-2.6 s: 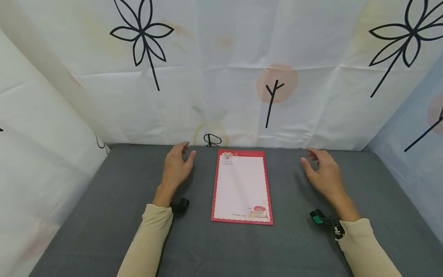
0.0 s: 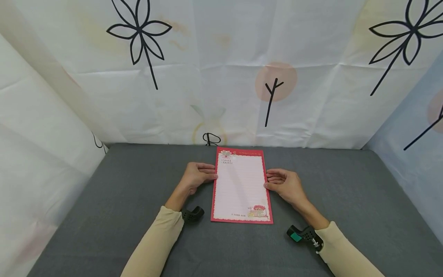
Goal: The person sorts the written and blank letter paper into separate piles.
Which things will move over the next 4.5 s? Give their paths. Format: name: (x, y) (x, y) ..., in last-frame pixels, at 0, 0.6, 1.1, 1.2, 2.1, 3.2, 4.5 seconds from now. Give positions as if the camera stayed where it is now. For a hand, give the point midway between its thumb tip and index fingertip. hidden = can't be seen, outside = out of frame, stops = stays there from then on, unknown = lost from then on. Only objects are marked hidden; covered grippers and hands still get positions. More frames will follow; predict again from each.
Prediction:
red-bordered written letter sheet: (241, 185) (242, 180) (244, 176) (244, 176) (239, 156) (243, 153) (246, 154)
left hand: (215, 172) (216, 170) (216, 165) (216, 166) (210, 154) stops
right hand: (266, 179) (267, 176) (269, 174) (270, 172) (265, 157) (271, 154) (273, 154)

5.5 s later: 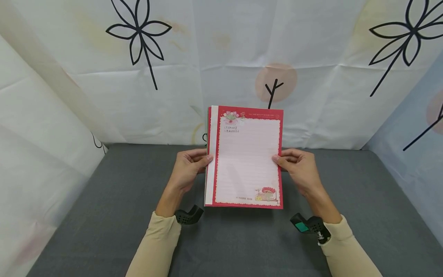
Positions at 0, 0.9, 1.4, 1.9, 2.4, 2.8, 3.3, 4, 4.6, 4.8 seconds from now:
red-bordered written letter sheet: (249, 158) (283, 166) (292, 175) (303, 178) (308, 180) stops
white floral blank letter sheet: (213, 150) (227, 150) (226, 148) (225, 148) (226, 148) (226, 148) (226, 148) (233, 151) (237, 154) (237, 153)
red-bordered written letter sheet: hidden (194, 139) (192, 139) (192, 139) (192, 139) (192, 139) (193, 139) (201, 139) (206, 139) (206, 139)
left hand: (211, 154) (198, 151) (196, 150) (196, 150) (196, 150) (196, 150) (197, 150) (203, 152) (207, 153) (207, 152)
right hand: (275, 156) (303, 164) (313, 170) (326, 172) (335, 175) (340, 174) (332, 164) (304, 156) (279, 156) (271, 157)

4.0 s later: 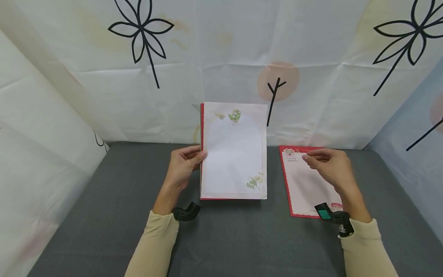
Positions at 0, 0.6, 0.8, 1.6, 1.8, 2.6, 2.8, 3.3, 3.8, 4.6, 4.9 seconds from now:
white floral blank letter sheet: (235, 151) (239, 153) (239, 153) (244, 156) (244, 155) (245, 153) (242, 151) (241, 153) (232, 151) (207, 149) (197, 150)
red-bordered written letter sheet: (203, 138) (207, 138) (208, 138) (212, 140) (213, 140) (212, 138) (229, 140) (276, 146) (273, 151) (257, 149) (257, 149)
stack of white and green-bordered letter sheets: hidden hidden hidden hidden hidden hidden hidden (279, 144) (286, 142) (291, 139) (292, 139)
left hand: (205, 151) (209, 152) (209, 152) (214, 154) (215, 154) (214, 154) (213, 154) (212, 153) (203, 151) (180, 151) (170, 152)
right hand: (306, 156) (282, 155) (273, 156) (265, 159) (266, 159) (267, 158) (269, 157) (273, 155) (276, 153) (282, 150) (283, 150)

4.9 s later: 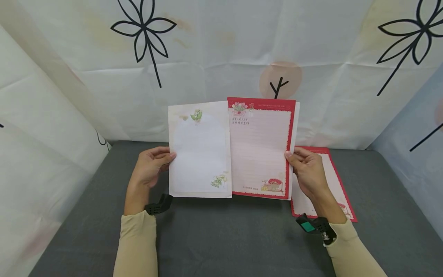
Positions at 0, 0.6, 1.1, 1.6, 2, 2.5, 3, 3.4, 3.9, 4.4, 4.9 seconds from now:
white floral blank letter sheet: (199, 150) (189, 159) (185, 167) (181, 170) (179, 171) stops
red-bordered written letter sheet: (260, 148) (257, 148) (257, 148) (257, 148) (257, 148) (257, 148) (257, 148) (257, 148) (254, 150) (254, 150) (251, 152)
stack of white and green-bordered letter sheets: (296, 138) (295, 139) (295, 139) (295, 139) (295, 139) (295, 139) (295, 138) (294, 138) (290, 140) stops
left hand: (173, 152) (164, 158) (161, 163) (156, 167) (154, 169) (152, 170) (150, 164) (163, 153) (184, 148) (210, 151) (218, 155)

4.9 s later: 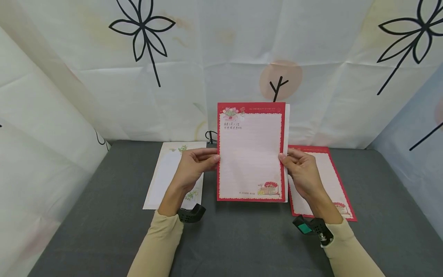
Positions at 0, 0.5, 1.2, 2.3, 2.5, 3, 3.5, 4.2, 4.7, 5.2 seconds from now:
stack of white and green-bordered letter sheets: (287, 142) (282, 144) (276, 143) (279, 143) (282, 143) (212, 147) (212, 147) (210, 148) (212, 150) (216, 153)

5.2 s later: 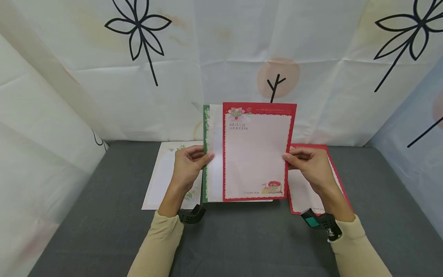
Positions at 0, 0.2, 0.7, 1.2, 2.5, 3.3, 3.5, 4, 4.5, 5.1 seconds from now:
red-bordered written letter sheet: (257, 152) (264, 146) (280, 141) (295, 145) (303, 170) (313, 177) (317, 177) (315, 178) stops
stack of white and green-bordered letter sheets: (215, 153) (221, 153) (234, 153) stops
right hand: (285, 156) (291, 153) (306, 149) (320, 151) (330, 170) (345, 175) (347, 176) (346, 176) (346, 177) (327, 167)

